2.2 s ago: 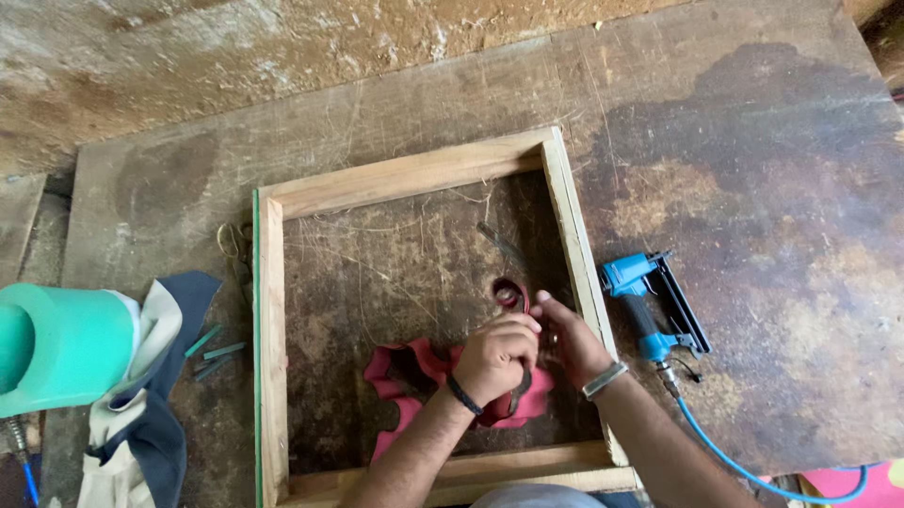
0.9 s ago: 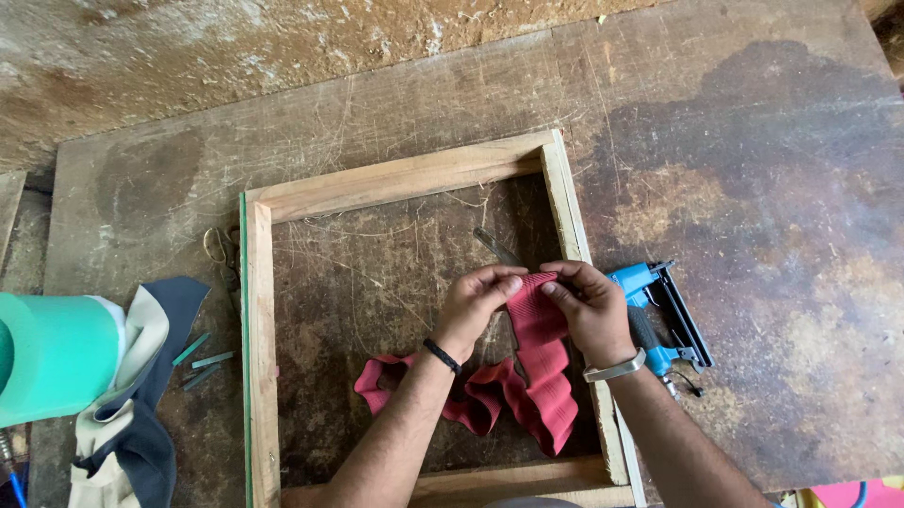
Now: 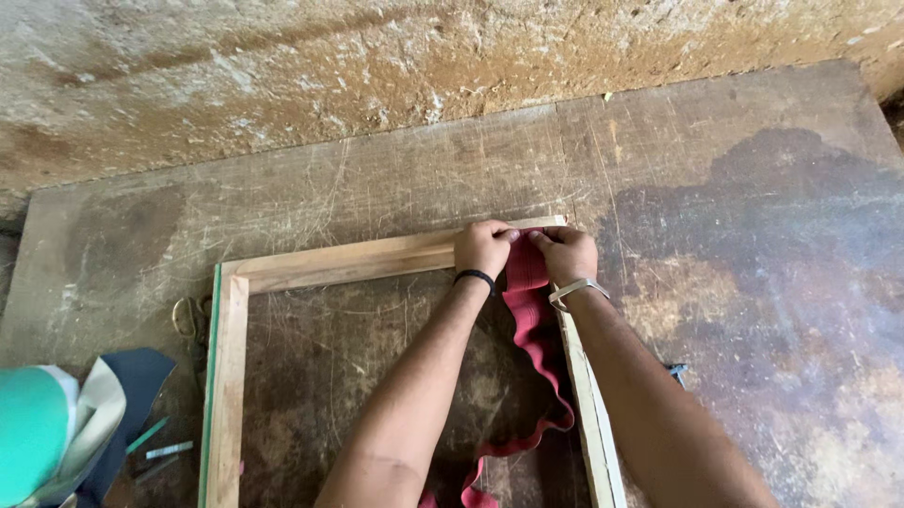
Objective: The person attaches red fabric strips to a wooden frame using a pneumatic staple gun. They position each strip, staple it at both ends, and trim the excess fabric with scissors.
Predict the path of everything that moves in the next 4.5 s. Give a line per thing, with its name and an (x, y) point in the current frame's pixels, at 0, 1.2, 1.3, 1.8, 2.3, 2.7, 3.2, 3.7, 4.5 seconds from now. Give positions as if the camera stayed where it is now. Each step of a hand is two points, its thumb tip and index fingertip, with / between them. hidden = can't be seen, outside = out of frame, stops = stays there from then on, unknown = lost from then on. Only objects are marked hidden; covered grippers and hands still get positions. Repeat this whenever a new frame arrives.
blue pneumatic staple gun: (677, 374) (677, 374) (677, 374) (597, 246) (578, 243) (567, 244) (545, 237) (704, 398) outside
red webbing strip: (544, 367) (579, 289) (555, 306) (523, 347) (518, 348) (530, 349) (543, 353) (550, 368) outside
left hand: (516, 232)/(512, 230) (581, 216)/(572, 206) (553, 215)/(547, 210) (517, 230)/(514, 228) (512, 231)/(510, 225) (505, 231)/(496, 213) (498, 266)/(485, 257) (580, 357)/(575, 353) outside
right hand: (532, 232)/(536, 231) (608, 325)/(621, 311) (637, 332)/(648, 321) (572, 266)/(579, 264) (553, 261)/(558, 263) (543, 261)/(548, 267) (532, 264)/(534, 266) (687, 427)/(723, 388) outside

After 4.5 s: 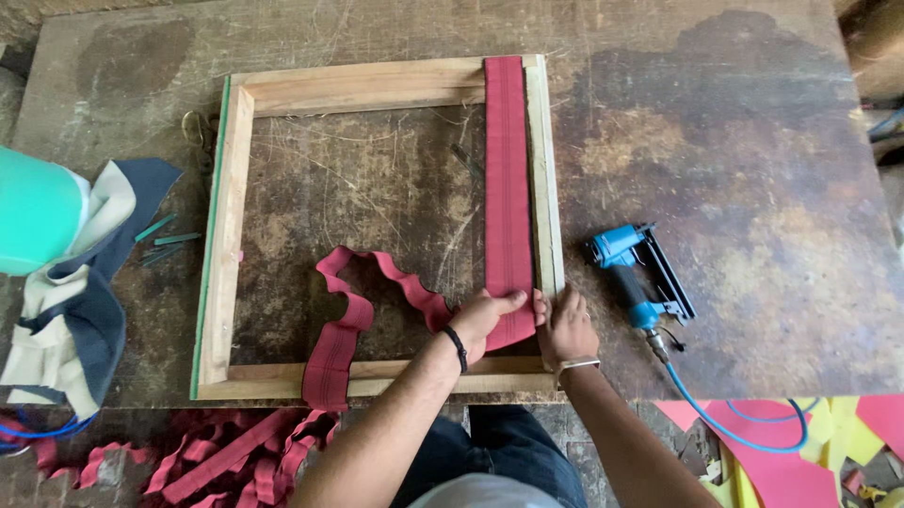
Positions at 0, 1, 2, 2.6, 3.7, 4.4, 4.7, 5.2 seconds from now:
blue pneumatic staple gun: (637, 274) (637, 274) (637, 274) (637, 274) (637, 274) (637, 274) (637, 274) (625, 233)
red webbing strip: (508, 226) (479, 293) (504, 242) (494, 249) (486, 269) (503, 216) (509, 216) (516, 212)
left hand: (528, 294)/(537, 302) (490, 430)/(486, 383) (511, 248)/(492, 249) (517, 295)/(530, 314) (507, 426)/(521, 454) (514, 394)/(512, 388) (518, 396)/(512, 381) (521, 395)/(519, 376)
right hand: (545, 312)/(568, 292) (544, 288)/(569, 283) (536, 232)/(563, 225) (549, 210)/(559, 206) (525, 189)/(545, 177) (511, 207)/(553, 167) (462, 262)/(493, 211) (600, 279)/(634, 238)

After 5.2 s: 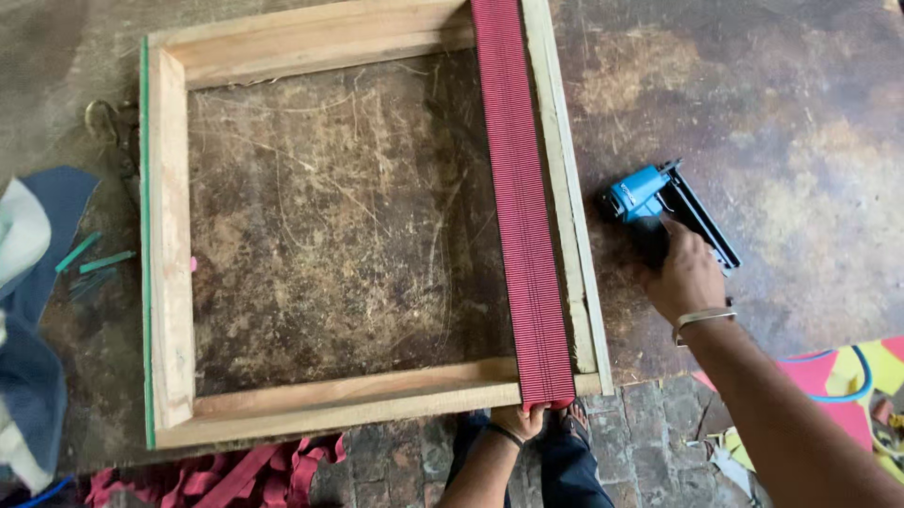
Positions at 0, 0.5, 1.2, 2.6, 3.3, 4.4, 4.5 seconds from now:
blue pneumatic staple gun: (661, 212) (669, 457) (622, 467) (594, 475) (693, 357) (703, 289) (685, 298)
square wooden frame: (360, 219) (360, 219) (360, 219) (360, 219) (360, 219) (403, 246) (388, 243)
red webbing strip: (520, 198) (525, 211) (526, 212) (531, 203) (541, 246) (549, 218) (531, 216)
left hand: (548, 403)/(541, 381) (552, 396)/(547, 376) (552, 398)/(552, 377) (557, 388)/(559, 383) (552, 455)/(531, 448) (588, 301)/(548, 243) (551, 303)/(528, 252)
right hand: (634, 268)/(670, 215) (646, 492)/(657, 469) (594, 491)/(605, 492) (570, 499)/outside (690, 385)/(701, 336) (656, 299)/(666, 264) (585, 296)/(603, 242)

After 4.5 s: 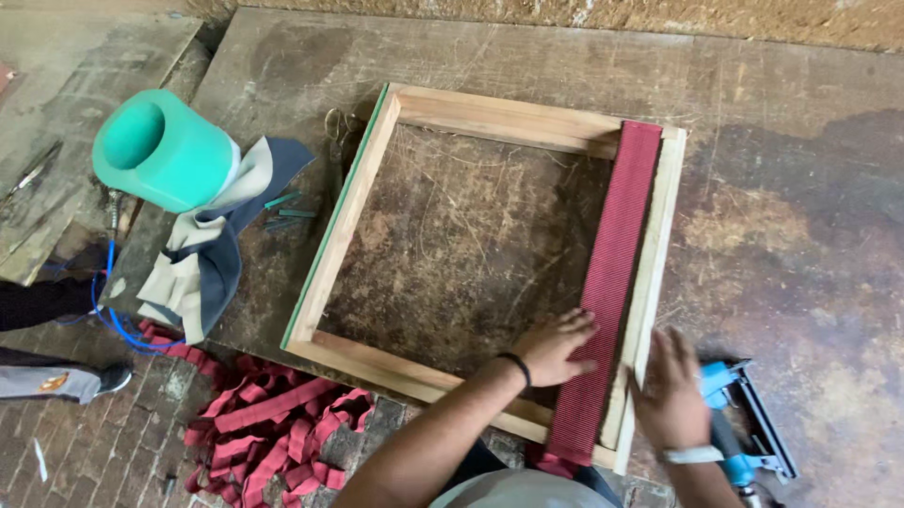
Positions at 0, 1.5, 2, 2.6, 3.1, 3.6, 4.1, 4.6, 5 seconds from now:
brass-handled scissors: (339, 141) (402, 269) (598, 470) (694, 498) (610, 443) (608, 445) (606, 448) (680, 341) (678, 281)
square wooden frame: (487, 265) (475, 243) stops
red webbing strip: (605, 289) (579, 260) (587, 295) (594, 287) (586, 284) (590, 281) (592, 283) (603, 271) (599, 271)
red webbing strip: hidden hidden hidden hidden hidden hidden hidden (517, 466) (535, 422)
left hand: (594, 365)/(592, 318) (392, 284)/(404, 273) (542, 464)/(550, 448) (549, 445)/(516, 415) (540, 449)/(531, 433) (540, 450)/(530, 437) (540, 450)/(528, 431) (526, 441)/(514, 451) (554, 429)/(542, 393)
right hand: (626, 373)/(659, 336) (580, 359)/(585, 341) (640, 501)/(625, 464) outside (651, 493)/(661, 489) (641, 492)/(658, 483) (623, 496)/(637, 480) (672, 390)/(682, 407) (674, 322)/(681, 307)

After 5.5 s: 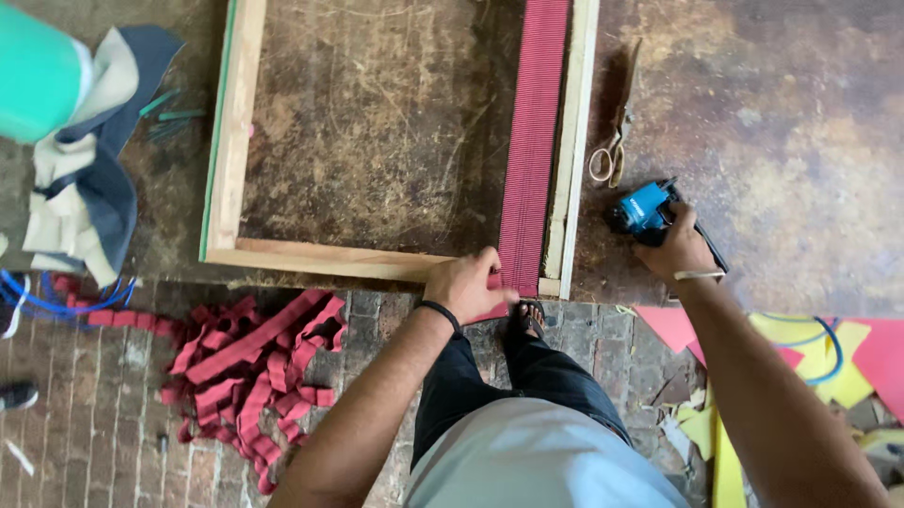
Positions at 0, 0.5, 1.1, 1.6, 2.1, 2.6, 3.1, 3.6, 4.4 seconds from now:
blue pneumatic staple gun: (660, 222) (541, 361) (502, 342) (478, 334) (541, 275) (586, 85) outside outside outside
red webbing strip: (490, 305) (474, 300) (473, 297) (424, 290) (452, 249) (479, 175) (482, 139) (488, 127) (492, 118)
left hand: (517, 294)/(493, 268) (503, 288)/(487, 266) (499, 282)/(488, 262) (421, 270)/(426, 259) (456, 221)/(463, 200) (488, 38)/(488, 37) outside outside outside
right hand: (637, 244)/(682, 205) (553, 365)/(553, 372) (528, 333)/(533, 355) (510, 330)/(518, 353) (562, 280)/(568, 292) (567, 143)/(578, 137) (558, 24)/(572, 31) outside outside

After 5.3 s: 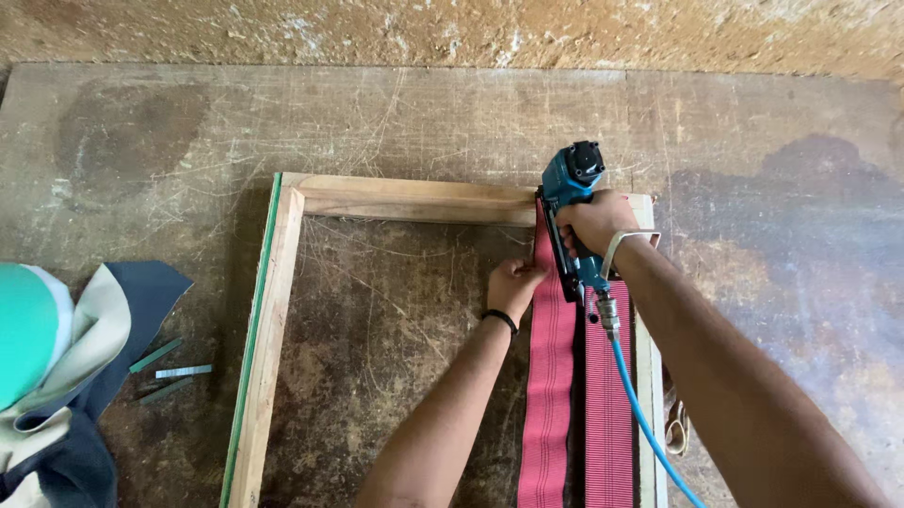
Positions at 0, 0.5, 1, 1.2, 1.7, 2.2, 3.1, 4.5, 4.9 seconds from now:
blue pneumatic staple gun: (572, 212) (654, 229) (646, 215) (643, 190) (645, 191) (639, 199) (846, 491) outside outside
square wooden frame: (452, 360) (452, 360) (452, 360) (452, 360) (452, 360) (492, 424) (522, 474) (433, 358) (433, 358)
red webbing strip: (607, 381) (607, 381) (607, 381) (607, 381) (607, 381) (647, 422) (669, 450) (596, 359) (596, 359)
red webbing strip: (548, 360) (576, 378) (559, 377) (555, 375) (547, 370) (541, 395) (565, 507) (550, 432) (534, 424)
left hand: (547, 270)/(534, 264) (593, 415)/(610, 421) (569, 414)/(584, 427) (563, 418)/(582, 433) (551, 481)/(566, 498) outside outside outside outside
right hand: (558, 220)/(562, 228) (611, 247)/(658, 196) (585, 256)/(641, 193) (591, 222)/(655, 163) (602, 194)/(644, 151) (578, 218)/(624, 159) (802, 482)/(815, 448) outside/(566, 497) outside/(557, 483)

